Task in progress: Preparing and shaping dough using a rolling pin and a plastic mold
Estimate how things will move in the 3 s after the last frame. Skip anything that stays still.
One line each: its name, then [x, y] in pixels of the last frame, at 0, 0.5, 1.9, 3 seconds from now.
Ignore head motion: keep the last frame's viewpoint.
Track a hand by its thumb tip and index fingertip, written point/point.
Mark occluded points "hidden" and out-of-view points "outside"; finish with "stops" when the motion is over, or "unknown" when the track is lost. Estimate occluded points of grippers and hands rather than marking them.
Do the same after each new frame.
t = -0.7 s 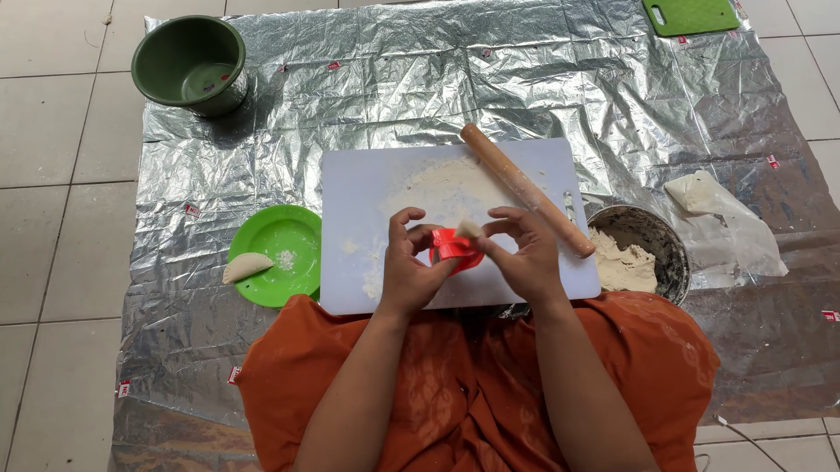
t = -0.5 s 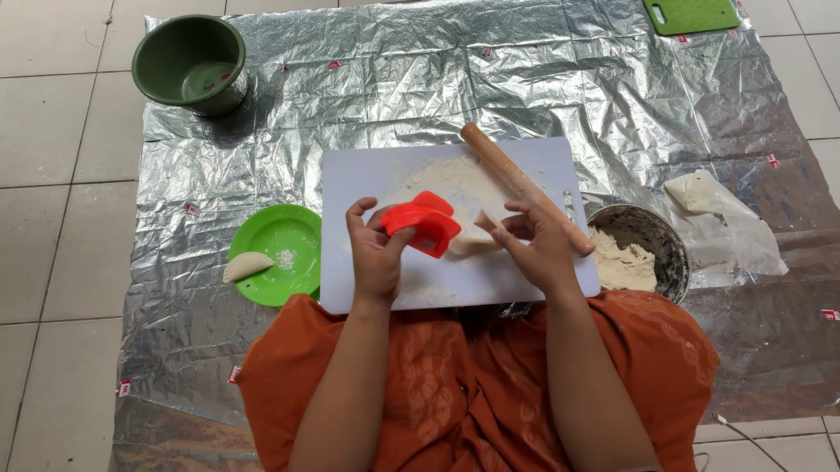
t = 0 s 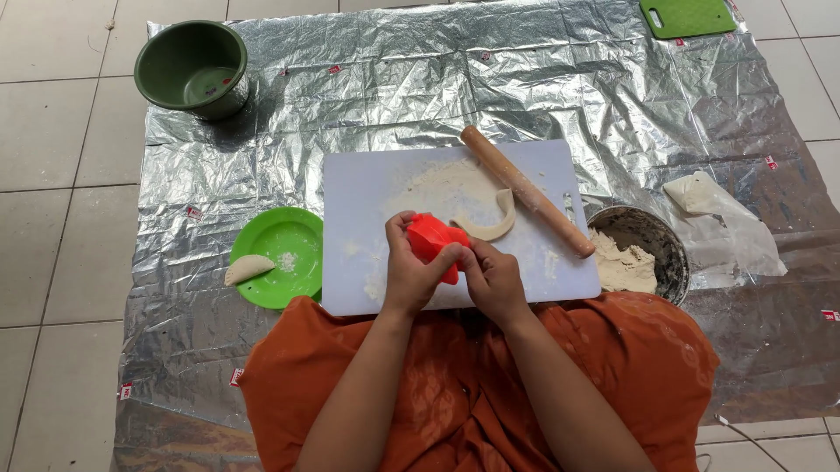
red plastic dumpling mold: [437, 244] [452, 257] [396, 225] [396, 225]
left hand: [460, 253]/[414, 218] [431, 274]/[457, 252] [250, 274]/[234, 285] [245, 253]/[249, 250]
right hand: [464, 249]/[454, 242] [468, 238]/[457, 237] [440, 243]/[442, 230] [446, 256]/[443, 244]

